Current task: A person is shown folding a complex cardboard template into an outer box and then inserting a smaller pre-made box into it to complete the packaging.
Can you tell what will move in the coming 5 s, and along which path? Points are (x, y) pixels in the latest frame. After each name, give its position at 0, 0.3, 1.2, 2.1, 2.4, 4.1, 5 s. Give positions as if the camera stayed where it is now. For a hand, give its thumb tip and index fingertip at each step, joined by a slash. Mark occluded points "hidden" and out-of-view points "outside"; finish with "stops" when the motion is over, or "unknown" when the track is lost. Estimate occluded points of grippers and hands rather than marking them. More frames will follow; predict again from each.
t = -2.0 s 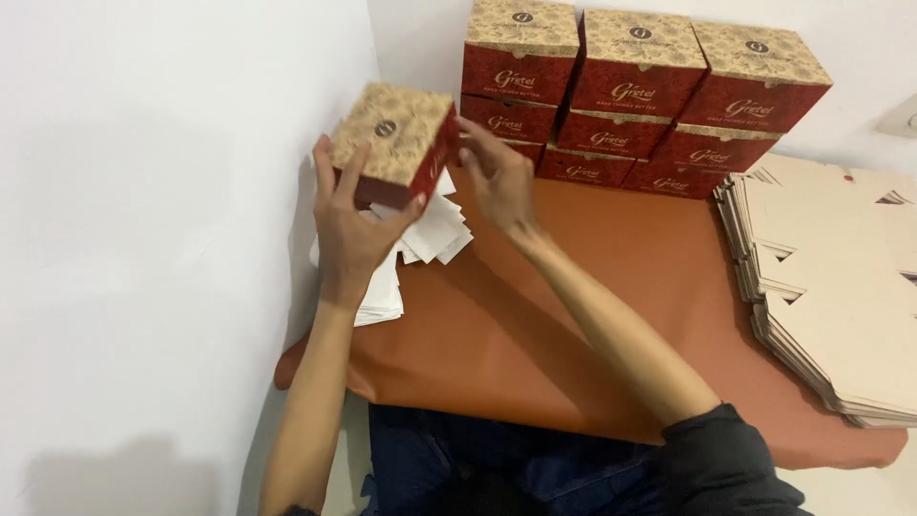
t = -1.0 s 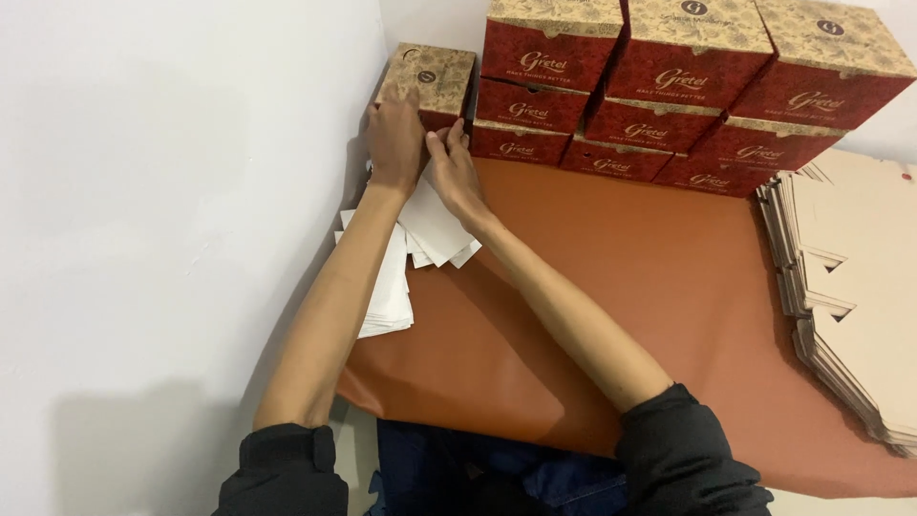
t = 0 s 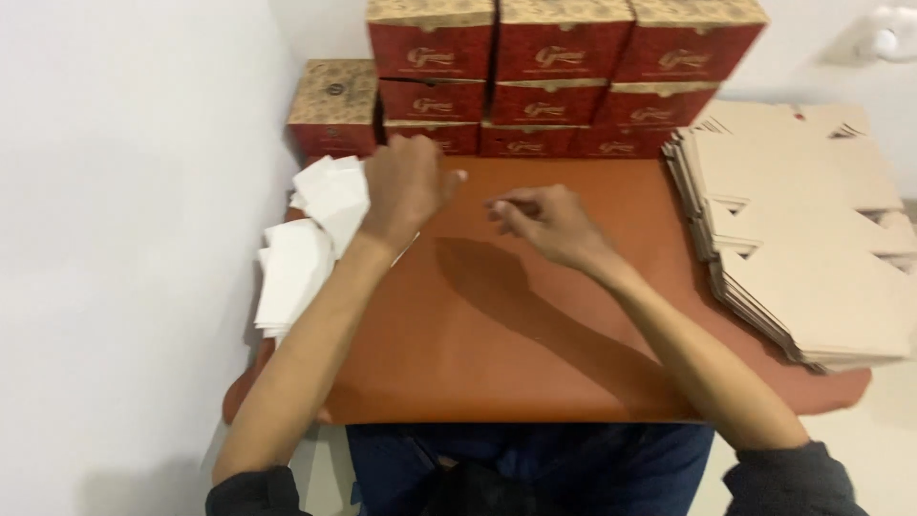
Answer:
die-cut cardboard box template: (800, 229) (800, 229) (805, 218) (674, 332) (560, 315) (542, 282) (539, 283)
left hand: (456, 180)/(434, 171) (615, 216)/(608, 204) (720, 221)/(681, 223) (593, 293)/(570, 294) (481, 305)/(470, 299) unknown
right hand: (499, 209)/(489, 206) (724, 209)/(709, 187) outside (771, 370)/(765, 353) (638, 322)/(658, 312) (627, 352)/(672, 312) (572, 361)/(573, 319)

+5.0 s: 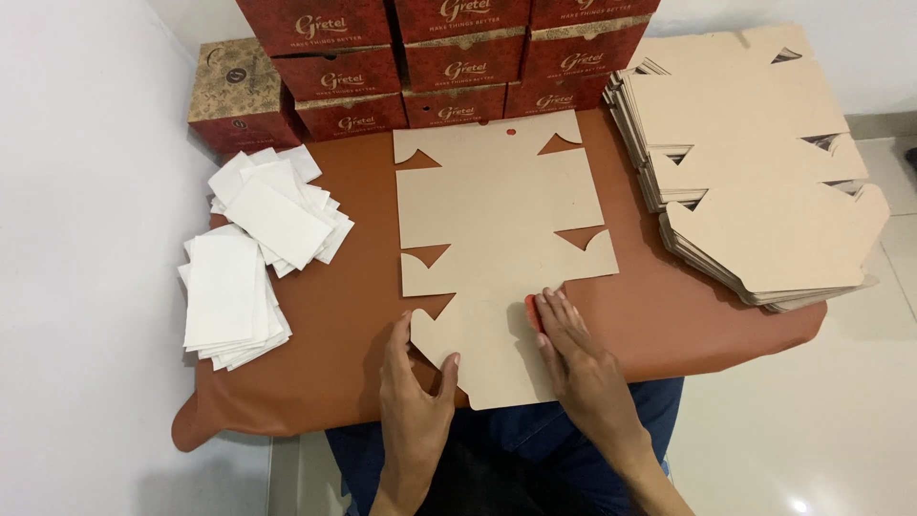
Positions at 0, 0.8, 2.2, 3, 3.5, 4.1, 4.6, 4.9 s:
left hand: (454, 357)/(407, 317) (508, 361)/(496, 315) (535, 435)/(515, 324) (518, 409)/(494, 375) (508, 419)/(470, 359) (497, 376)/(467, 362) (480, 343)/(462, 331) (432, 270)/(397, 259)
right hand: (540, 342)/(538, 298) (522, 295)/(526, 297) (540, 399)/(537, 323) (545, 411)/(562, 331) (546, 404)/(569, 329) (539, 371)/(563, 330) (595, 276)/(600, 275) (571, 237)/(601, 217)

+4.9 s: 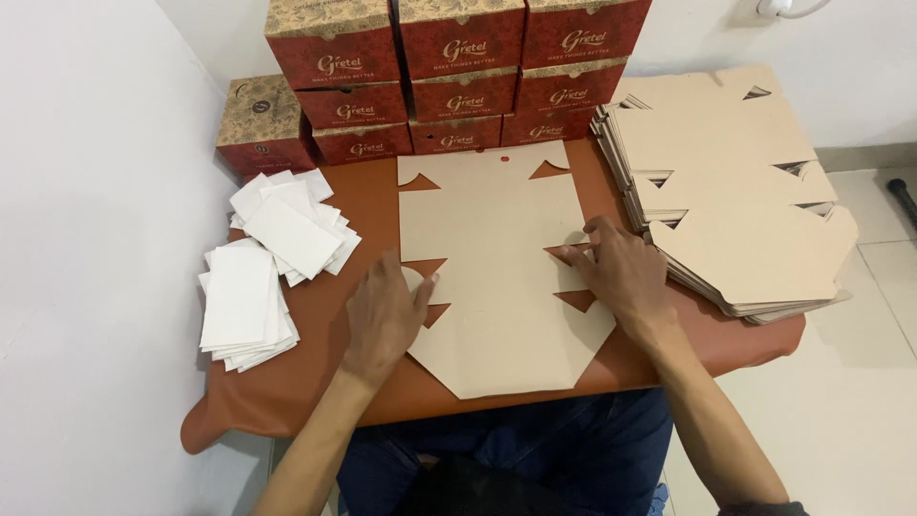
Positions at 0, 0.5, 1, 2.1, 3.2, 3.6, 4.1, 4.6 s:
die-cut cardboard box template: (497, 269) (498, 269) (497, 268) (499, 271) (500, 269) (500, 267) (493, 194) (488, 201)
left hand: (431, 280)/(399, 270) (462, 285)/(431, 243) (490, 313)/(482, 277) (430, 269)/(415, 254) (394, 349)/(445, 313) (409, 329)/(450, 315) (417, 174)/(421, 169) (427, 189)/(423, 180)
right hand: (561, 251)/(588, 233) (541, 265)/(548, 214) (508, 289)/(506, 254) (576, 211)/(571, 208) (635, 321)/(576, 298) (603, 316)/(575, 308) (569, 166)/(572, 152) (526, 174)/(552, 144)

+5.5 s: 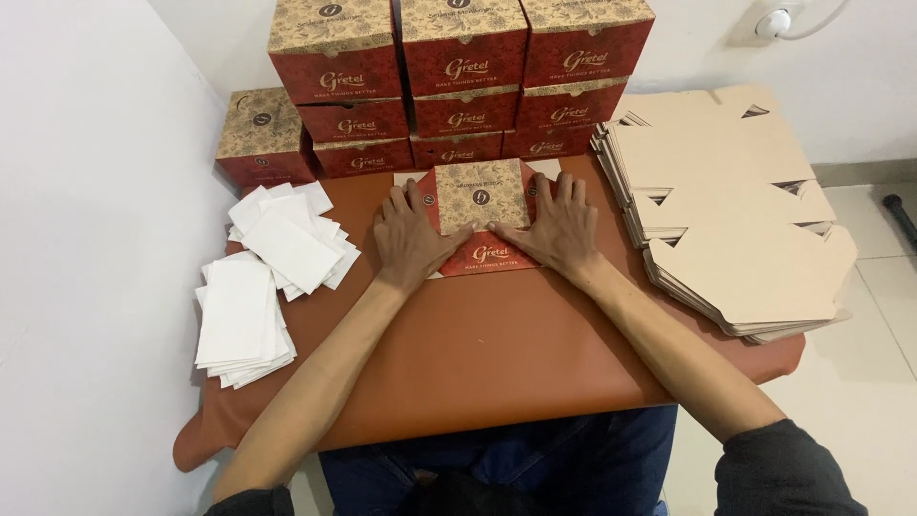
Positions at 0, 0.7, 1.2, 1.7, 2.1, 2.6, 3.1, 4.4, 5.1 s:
die-cut cardboard box template: (481, 222) (483, 220) (484, 218) (488, 226) (488, 231) (488, 238) (488, 238) (475, 282) (469, 251)
left hand: (476, 228)/(410, 183) (462, 220)/(434, 180) (450, 227)/(422, 167) (420, 242)/(442, 232) (446, 258)/(463, 250) (461, 273)/(468, 256) (473, 251)/(460, 256) (464, 288)/(468, 275) (455, 248)/(478, 228)
right hand: (491, 225)/(540, 181) (516, 209)/(515, 180) (542, 197)/(546, 156) (570, 232)/(550, 221) (529, 244)/(525, 239) (523, 255)/(514, 249) (513, 246)/(514, 237) (525, 258)/(526, 245) (528, 287)/(543, 274)

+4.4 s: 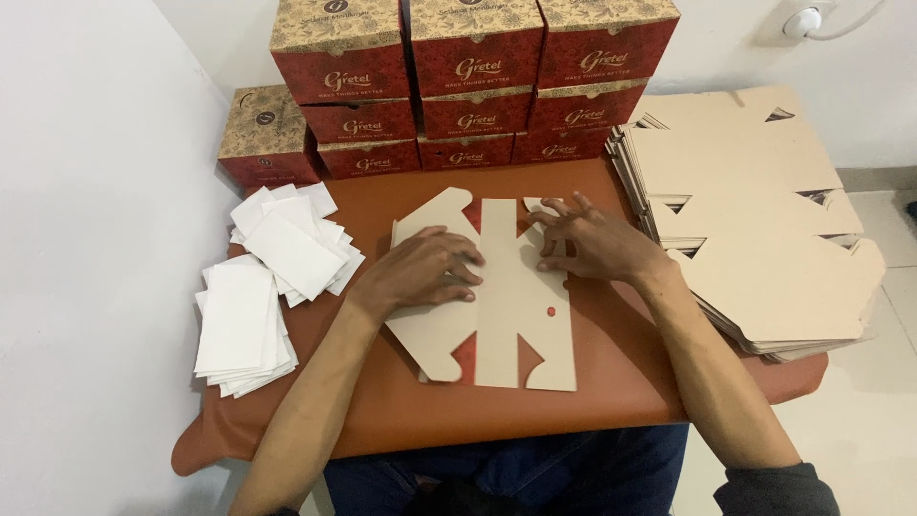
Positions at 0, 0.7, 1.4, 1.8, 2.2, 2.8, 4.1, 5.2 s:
die-cut cardboard box template: (483, 291) (477, 258) (491, 246) stops
left hand: (471, 297)/(476, 283) (462, 255)/(486, 234) (479, 241)/(489, 219) (485, 241)/(490, 217) (486, 240)/(491, 218) (483, 241)/(491, 215) (477, 333)/(455, 292) (455, 323)/(461, 259)
right hand: (535, 268)/(535, 253) (538, 297)/(552, 282) (576, 259)/(582, 249) (558, 299)/(581, 253) (531, 307)/(530, 263) (499, 316)/(496, 285) (504, 321)/(501, 289) (541, 316)/(548, 256)

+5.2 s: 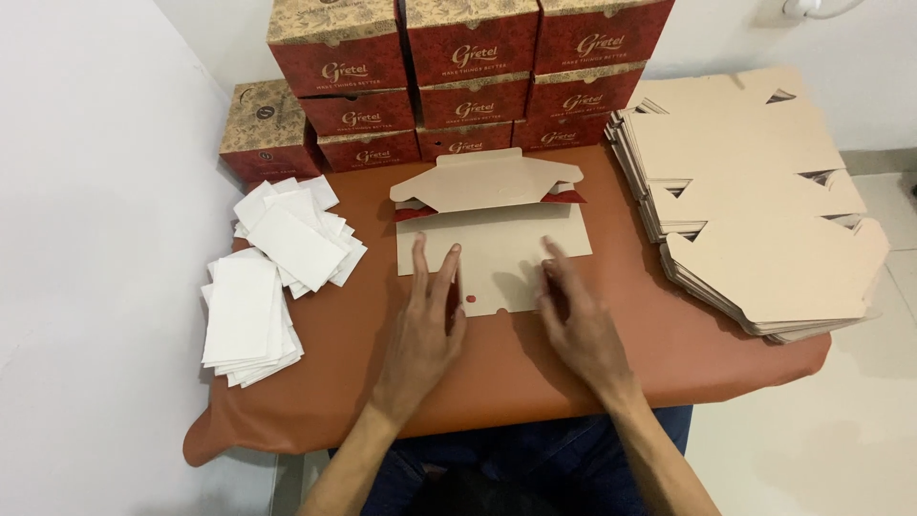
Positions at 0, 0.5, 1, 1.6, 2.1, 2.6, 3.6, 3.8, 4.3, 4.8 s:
die-cut cardboard box template: (491, 231) (491, 236) (491, 241) (493, 252) (492, 243) (492, 240) (490, 238) (486, 247) (493, 272) (494, 271)
left hand: (456, 311)/(461, 246) (449, 334)/(444, 290) (463, 329)/(470, 300) (474, 304)/(472, 287) (475, 298)/(486, 254) (476, 305)/(490, 267) (477, 307)/(487, 271) (484, 319)/(491, 291) (502, 365)/(498, 357) (496, 364)/(507, 343)
right hand: (542, 302)/(548, 243) (548, 309)/(550, 264) (529, 323)/(529, 280) (548, 279)/(559, 279) (530, 276)/(514, 252) (506, 296)/(504, 261) (511, 293)/(511, 264) (537, 265)/(538, 262) (570, 272)/(564, 228) (555, 241)/(559, 231)

